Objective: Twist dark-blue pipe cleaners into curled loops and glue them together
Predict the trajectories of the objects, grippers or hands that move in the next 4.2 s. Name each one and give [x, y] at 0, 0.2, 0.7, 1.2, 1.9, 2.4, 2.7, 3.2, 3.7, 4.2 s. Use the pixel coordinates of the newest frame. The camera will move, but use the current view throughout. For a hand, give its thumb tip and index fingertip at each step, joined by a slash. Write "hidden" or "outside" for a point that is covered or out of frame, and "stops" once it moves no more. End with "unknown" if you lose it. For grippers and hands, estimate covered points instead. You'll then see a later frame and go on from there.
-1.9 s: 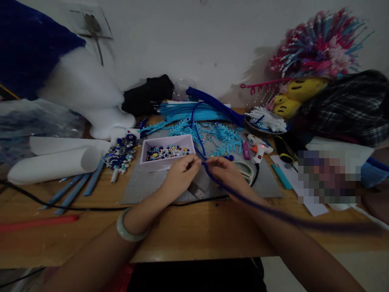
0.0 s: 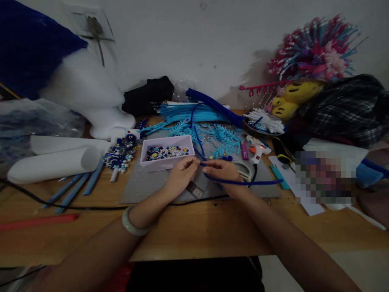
dark-blue pipe cleaner: [224, 181] [221, 196] [220, 158] [219, 158] [226, 171] [225, 176] [223, 187] [225, 195] [226, 165] [226, 192]
right hand: [202, 169]/[202, 167] [201, 171]/[203, 173] [212, 163]/[217, 161] [214, 162]/[226, 160] [210, 161]/[208, 165] [207, 163]/[208, 167] [203, 169]/[203, 167] [203, 169]/[202, 168] [212, 161]/[214, 159] [202, 173]/[204, 168]

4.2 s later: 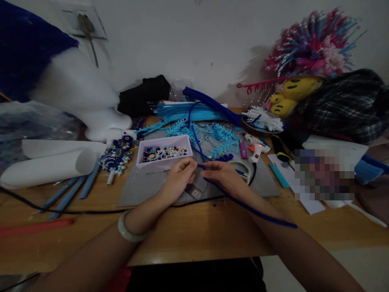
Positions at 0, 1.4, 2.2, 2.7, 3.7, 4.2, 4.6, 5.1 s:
dark-blue pipe cleaner: [225, 192] [216, 159] [213, 186] [227, 161] [191, 180] [200, 169] [203, 172] [203, 161]
left hand: [200, 162]/[193, 170] [202, 164]/[195, 174] [195, 162]/[187, 171] [196, 164]/[189, 176] [196, 165]/[189, 174] [198, 167]/[194, 180] [201, 173]/[201, 185] [199, 168]/[202, 176]
right hand: [200, 173]/[202, 168] [215, 158]/[218, 160] [207, 164]/[204, 163] [205, 162]/[208, 169] [202, 169]/[202, 165] [201, 171]/[199, 171] [205, 169]/[203, 165] [204, 167]/[205, 173]

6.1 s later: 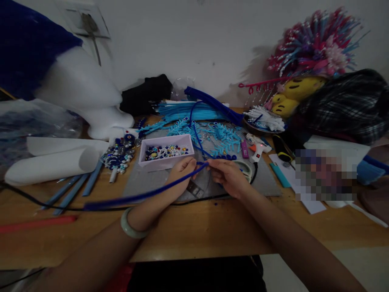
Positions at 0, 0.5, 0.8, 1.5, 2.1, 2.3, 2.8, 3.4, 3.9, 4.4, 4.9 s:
dark-blue pipe cleaner: [185, 177] [202, 165] [202, 164] [221, 149] [211, 150] [208, 152] [210, 140] [203, 185] [203, 163] [214, 161] [212, 185]
right hand: [208, 162]/[209, 169] [201, 171]/[203, 169] [202, 169]/[201, 169] [216, 161]/[209, 158] [211, 159]/[208, 171] [208, 162]/[206, 170] [208, 163]/[204, 160] [205, 167]/[204, 164] [205, 167]/[202, 163] [213, 165]/[215, 158] [207, 165]/[208, 161]

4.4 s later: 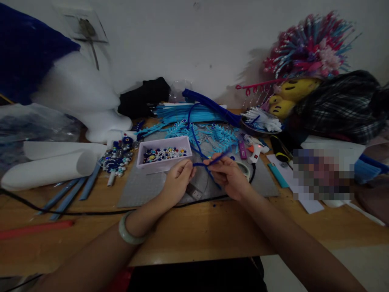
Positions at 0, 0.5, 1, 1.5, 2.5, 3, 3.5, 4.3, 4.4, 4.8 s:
dark-blue pipe cleaner: [211, 162] [210, 186] [200, 164] [214, 158] [214, 179] [211, 158] [215, 155] [203, 162] [204, 162] [221, 151]
right hand: [210, 167]/[213, 160] [204, 167]/[206, 162] [204, 169]/[202, 163] [215, 162]/[211, 158] [204, 166]/[204, 170] [211, 158]/[220, 160] [215, 154]/[215, 162] [206, 166]/[203, 162] [207, 166]/[202, 158] [214, 158]/[220, 156]

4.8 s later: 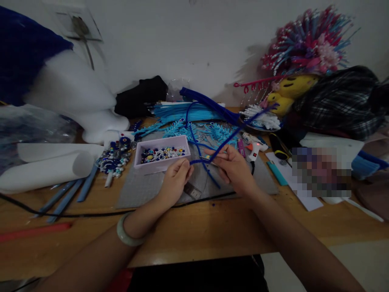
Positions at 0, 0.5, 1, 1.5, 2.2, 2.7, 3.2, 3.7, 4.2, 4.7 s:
dark-blue pipe cleaner: [219, 150] [225, 163] [208, 180] [205, 173] [202, 161] [209, 156] [217, 164] [212, 156] [204, 180] [202, 166]
right hand: [212, 156]/[218, 155] [207, 158]/[206, 170] [203, 166]/[212, 173] [207, 165]/[202, 160] [207, 169]/[200, 158] [208, 163]/[210, 153] [207, 171]/[205, 171] [211, 162]/[208, 163] [205, 172]/[201, 170] [205, 165]/[202, 160]

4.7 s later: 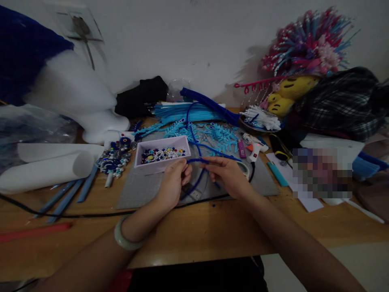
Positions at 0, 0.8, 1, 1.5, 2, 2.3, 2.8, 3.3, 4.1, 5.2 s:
dark-blue pipe cleaner: [203, 167] [217, 166] [212, 179] [207, 161] [214, 157] [218, 164] [212, 173] [210, 169] [210, 161] [204, 167]
left hand: [189, 160]/[185, 171] [191, 161]/[186, 170] [191, 162]/[186, 171] [191, 161]/[186, 170] [190, 162]/[187, 170] [191, 162]/[186, 171] [188, 158]/[185, 167] [188, 158]/[184, 166] [195, 164]/[197, 163] [203, 172]/[195, 184]
right hand: [206, 166]/[203, 160] [206, 163]/[209, 165] [203, 170]/[208, 167] [206, 164]/[206, 160] [212, 160]/[215, 156] [214, 157]/[213, 154] [207, 169]/[202, 165] [209, 171]/[204, 171] [213, 162]/[217, 170] [203, 169]/[201, 169]

